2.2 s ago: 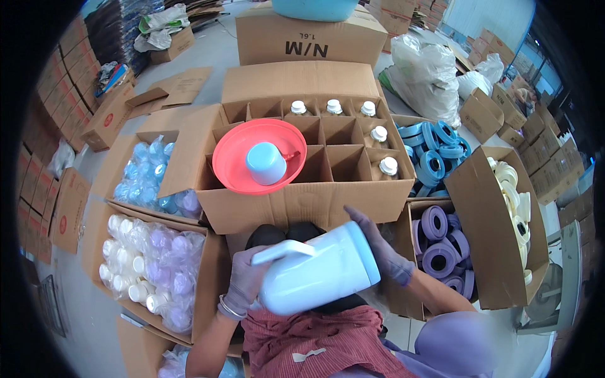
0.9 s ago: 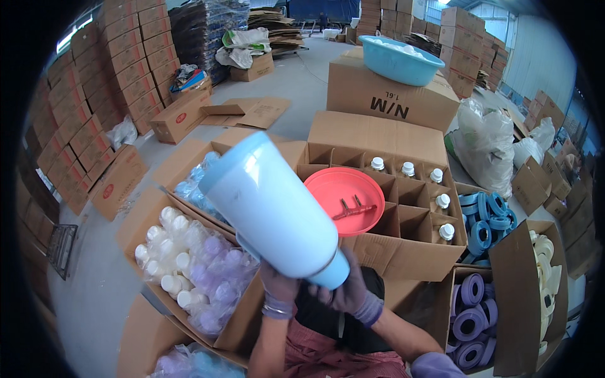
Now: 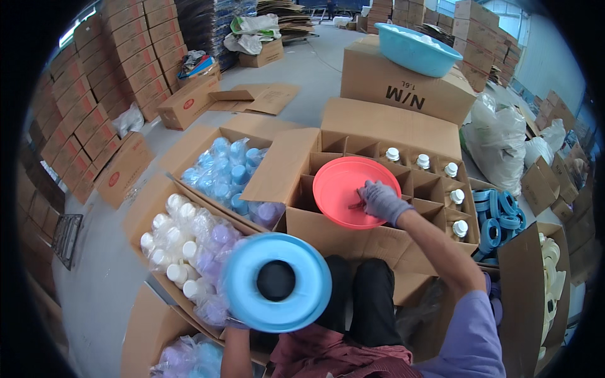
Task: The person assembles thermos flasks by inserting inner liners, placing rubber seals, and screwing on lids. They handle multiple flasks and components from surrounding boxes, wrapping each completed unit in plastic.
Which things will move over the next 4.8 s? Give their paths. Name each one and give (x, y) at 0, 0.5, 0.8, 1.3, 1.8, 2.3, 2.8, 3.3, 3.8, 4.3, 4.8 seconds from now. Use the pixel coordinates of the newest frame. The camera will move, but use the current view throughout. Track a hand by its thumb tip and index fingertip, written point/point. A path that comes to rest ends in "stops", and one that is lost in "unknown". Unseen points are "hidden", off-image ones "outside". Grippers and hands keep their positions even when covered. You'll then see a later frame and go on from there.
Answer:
light blue thermos flask: (276, 282) (307, 298) (307, 303) (318, 309) (349, 324) (352, 309) stops
red pronged wrench: (359, 204) (367, 290) (370, 294) (379, 304) (381, 190) (365, 202) stops
clear plastic bag: hidden hidden hidden hidden hidden hidden (201, 229) (187, 226) (184, 205) (307, 134) (365, 205)
left hand: (250, 279)/(255, 273) (281, 274)/(289, 281) (294, 277)/(298, 282) (284, 276)/(289, 278) (355, 316)/(369, 300) (245, 252)/(240, 244) (254, 250)/(251, 242) (190, 231)/(190, 231) (200, 223)/(206, 213) (232, 201)/(217, 167) (321, 209)/(335, 210)
right hand: (361, 207)/(359, 196) (363, 295)/(356, 294) (366, 302)/(365, 301) (370, 315)/(372, 301) (390, 201)/(389, 192) (382, 227)/(374, 211) (384, 227)/(376, 216) (387, 227)/(378, 216) (361, 224)/(352, 212) (350, 132)/(341, 128) (381, 234)/(388, 209)

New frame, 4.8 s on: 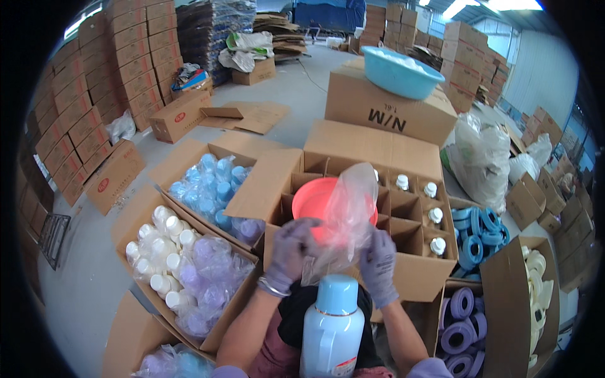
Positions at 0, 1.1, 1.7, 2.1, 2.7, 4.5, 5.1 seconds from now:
light blue thermos flask: (333, 338) (320, 339) (154, 356) (162, 346) (186, 347) outside hidden
blue cup lid: (337, 294) (315, 291) (137, 377) (142, 348) (178, 340) outside hidden
clear plastic bag: (344, 222) (318, 331) (154, 356) (161, 348) (184, 346) outside hidden
cardboard box of wrapped purple, blue and white flasks: (156, 357) (156, 357) (156, 357) (156, 357) (156, 357) outside outside
left hand: (302, 224)/(315, 226) (304, 335)/(295, 329) (171, 375)/(167, 372) (172, 365)/(167, 365) (196, 357)/(199, 360) outside outside
right hand: (360, 251)/(368, 227) (365, 376)/(362, 367) (241, 368)/(230, 360) outside/(249, 363) outside/(250, 365) outside/(263, 373) (255, 372)/(255, 366)

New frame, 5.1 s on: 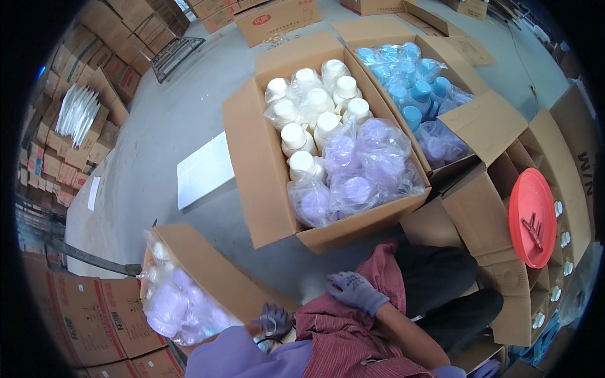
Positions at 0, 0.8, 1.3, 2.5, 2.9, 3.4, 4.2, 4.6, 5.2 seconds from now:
cardboard box of wrapped purple, blue and white flasks: (199, 295) (175, 291) (175, 291) (175, 291) (175, 291) (175, 291) hidden hidden hidden
cardboard box of white and purple flasks: (336, 146) (333, 144) (287, 177) (318, 201) (325, 198) stops
white thermos flask shell: (307, 171) (307, 171) (307, 171) (307, 171) (265, 201) (267, 197) (465, 330) (458, 337) (458, 337)
white cup lid: (302, 163) (302, 163) (302, 163) (302, 163) (259, 196) (252, 192) (499, 206) (535, 229) (534, 227)
silver glass inner liner: (538, 320) (538, 320) (538, 320) (538, 320) (538, 320) (538, 320) (538, 320) (531, 313) (556, 291)
left hand: (290, 323)/(282, 315) (288, 220)/(280, 216) (312, 176)/(302, 164) (352, 274)/(351, 267) (295, 183)/(278, 164) (262, 206)/(257, 180) (498, 216)/(501, 178) (528, 260)/(545, 240) (563, 218)/(561, 211)
right hand: (327, 290)/(329, 281) (397, 200)/(413, 190) (322, 298)/(335, 279) (414, 155)/(431, 135) (393, 192)/(399, 169) (410, 242)/(417, 221) (479, 338)/(491, 317) (524, 312)/(538, 302) (503, 346)/(533, 340)

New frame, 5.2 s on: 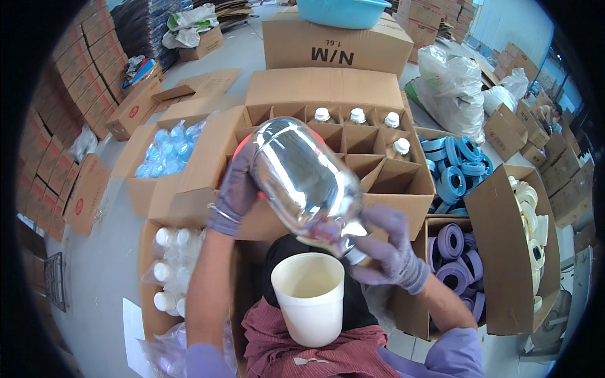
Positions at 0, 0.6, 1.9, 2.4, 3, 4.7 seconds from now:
white thermos flask shell: (309, 299) (273, 314) (265, 263) (319, 304) (327, 273) (309, 300)
silver glass inner liner: (304, 184) (322, 324) hidden (300, 281) hidden (311, 281)
left hand: (249, 149)/(274, 133) (242, 310)/(234, 294) (254, 282)/(250, 271) (299, 286)/(311, 273) (295, 276)/(315, 264) (277, 216)/(287, 197)
right hand: (352, 259)/(360, 225) (331, 336)/(325, 295) (320, 283)/(337, 240) (473, 264)/(477, 255) (505, 263)/(504, 266) (297, 228)/(310, 196)

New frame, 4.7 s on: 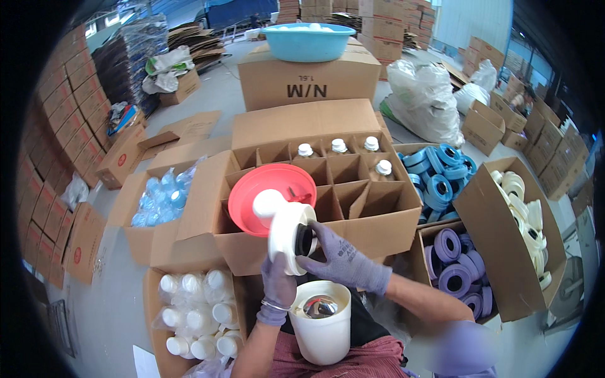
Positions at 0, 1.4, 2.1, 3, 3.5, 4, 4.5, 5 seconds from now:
white thermos flask shell: (321, 323) (325, 332) (352, 345) (342, 319) (321, 299) (325, 304) (336, 303) (325, 333)
cream base ring with black center: (291, 238) (327, 304) (384, 331) (379, 294) (373, 287) (362, 274) (367, 273) (325, 295)
left hand: (279, 252)/(286, 232) (318, 315)/(322, 301) (309, 332)/(315, 330) (297, 312)/(301, 300) (300, 305)/(305, 293) (275, 295)/(285, 293) (304, 310)/(302, 301) (295, 320)/(305, 316)
right hand: (300, 260)/(307, 228) (338, 287)/(321, 288) (394, 341)/(387, 329) (379, 264)/(361, 254) (363, 250)/(345, 263) (359, 261)/(338, 232) (357, 250)/(344, 255) (327, 339)/(293, 305)

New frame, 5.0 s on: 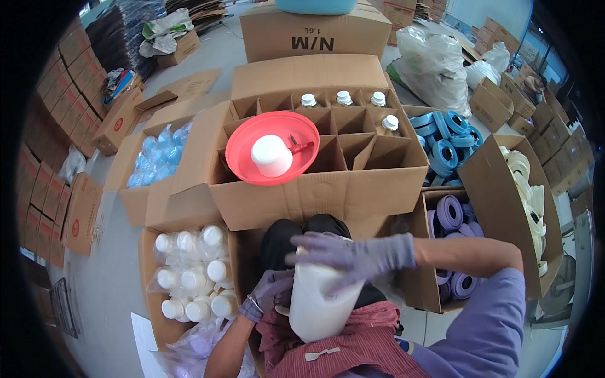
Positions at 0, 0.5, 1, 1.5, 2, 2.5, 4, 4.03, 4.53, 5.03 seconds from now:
white thermos flask shell: (324, 293) (326, 306) (286, 291) (247, 255) (236, 226) (306, 301) (309, 296) (309, 296) (309, 287) (177, 342)
white cup lid: (271, 156) (271, 156) (271, 156) (269, 153) (321, 215) (319, 236) (306, 241) (306, 241) (301, 240) (155, 376)
cream base ring with black center: (326, 249) (324, 273) (268, 253) (197, 228) (179, 235) (324, 333) hidden hidden hidden (196, 302)
clear plastic bag: hidden hidden hidden hidden hidden hidden (279, 231) (281, 234) (308, 277) (178, 345)
left hand: (293, 278)/(303, 274) (296, 309)/(294, 296) (262, 284)/(270, 285) (216, 278)/(224, 294) (211, 258)/(232, 247) (295, 293)/(296, 272) (273, 298)/(274, 285) (271, 304)/(273, 291) (274, 295)/(271, 278) (205, 366)/(201, 364)
right hand: (327, 299)/(291, 260) (328, 294)/(303, 271) (288, 222)/(271, 230) (270, 167)/(263, 142) (321, 196)/(296, 200) (322, 238)/(315, 222) (340, 251)/(346, 237) (342, 262)/(347, 248) (369, 322)/(362, 317) (229, 320)/(212, 316)

